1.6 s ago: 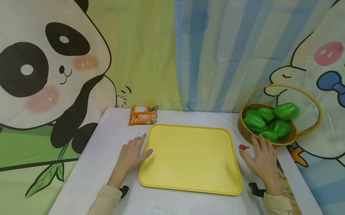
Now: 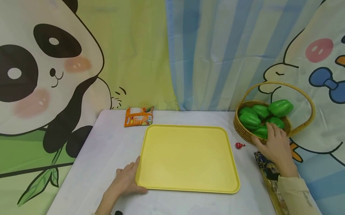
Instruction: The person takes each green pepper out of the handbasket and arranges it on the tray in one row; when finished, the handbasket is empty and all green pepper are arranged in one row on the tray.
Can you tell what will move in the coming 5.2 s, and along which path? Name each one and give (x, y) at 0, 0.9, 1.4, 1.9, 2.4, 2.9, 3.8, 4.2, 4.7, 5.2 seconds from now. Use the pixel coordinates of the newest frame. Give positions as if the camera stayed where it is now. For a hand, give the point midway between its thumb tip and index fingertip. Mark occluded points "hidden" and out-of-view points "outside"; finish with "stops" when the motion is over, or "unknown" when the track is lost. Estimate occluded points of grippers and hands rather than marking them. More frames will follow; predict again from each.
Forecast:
green bell pepper: (250, 120) (250, 120) (250, 120) (248, 119) (247, 118) (249, 115) (240, 113) (230, 114) (212, 122) (204, 127)
right hand: (261, 130) (257, 121) (251, 115) (246, 115) (245, 116) (250, 113) (238, 111) (229, 114) (213, 122) (205, 127)

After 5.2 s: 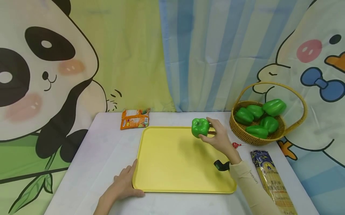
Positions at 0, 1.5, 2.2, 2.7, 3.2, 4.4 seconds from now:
green bell pepper: (200, 128) (179, 142) (156, 141) (145, 140) stops
right hand: (202, 128) (178, 142) (156, 141) (144, 141) (142, 141) (176, 128)

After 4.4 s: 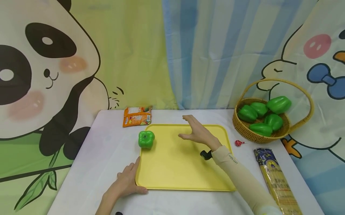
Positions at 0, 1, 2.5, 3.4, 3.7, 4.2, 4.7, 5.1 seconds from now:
right hand: (179, 126) (224, 111) (266, 99) (269, 102) (269, 104) (272, 106) stops

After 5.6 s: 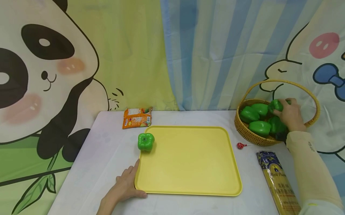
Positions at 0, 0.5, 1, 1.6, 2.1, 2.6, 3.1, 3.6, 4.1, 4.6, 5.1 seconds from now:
green bell pepper: (279, 107) (278, 107) (273, 108) (259, 109) (243, 112) (224, 118) (200, 129) (186, 135) (177, 140) (167, 141) (163, 142)
right hand: (277, 103) (276, 104) (272, 104) (262, 107) (248, 110) (229, 116) (202, 127) (188, 133) (178, 137) (169, 139) (164, 140)

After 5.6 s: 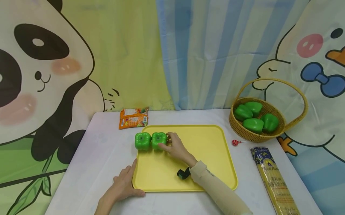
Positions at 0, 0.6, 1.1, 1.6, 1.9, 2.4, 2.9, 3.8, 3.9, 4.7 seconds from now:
right hand: (160, 140) (160, 140) (162, 140) (172, 134) (183, 128) (206, 117) (224, 110) (245, 101) stops

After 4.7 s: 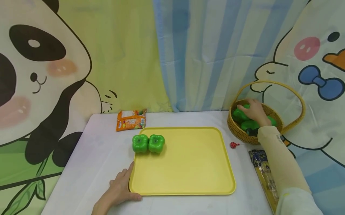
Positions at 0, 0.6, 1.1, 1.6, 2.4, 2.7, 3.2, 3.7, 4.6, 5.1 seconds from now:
green bell pepper: (240, 115) (240, 115) (240, 115) (240, 114) (240, 114) (241, 113) (244, 110) (245, 111) (227, 119) (217, 126)
right hand: (241, 102) (240, 105) (239, 107) (238, 109) (238, 110) (240, 108) (243, 105) (246, 106) (232, 117) (221, 125)

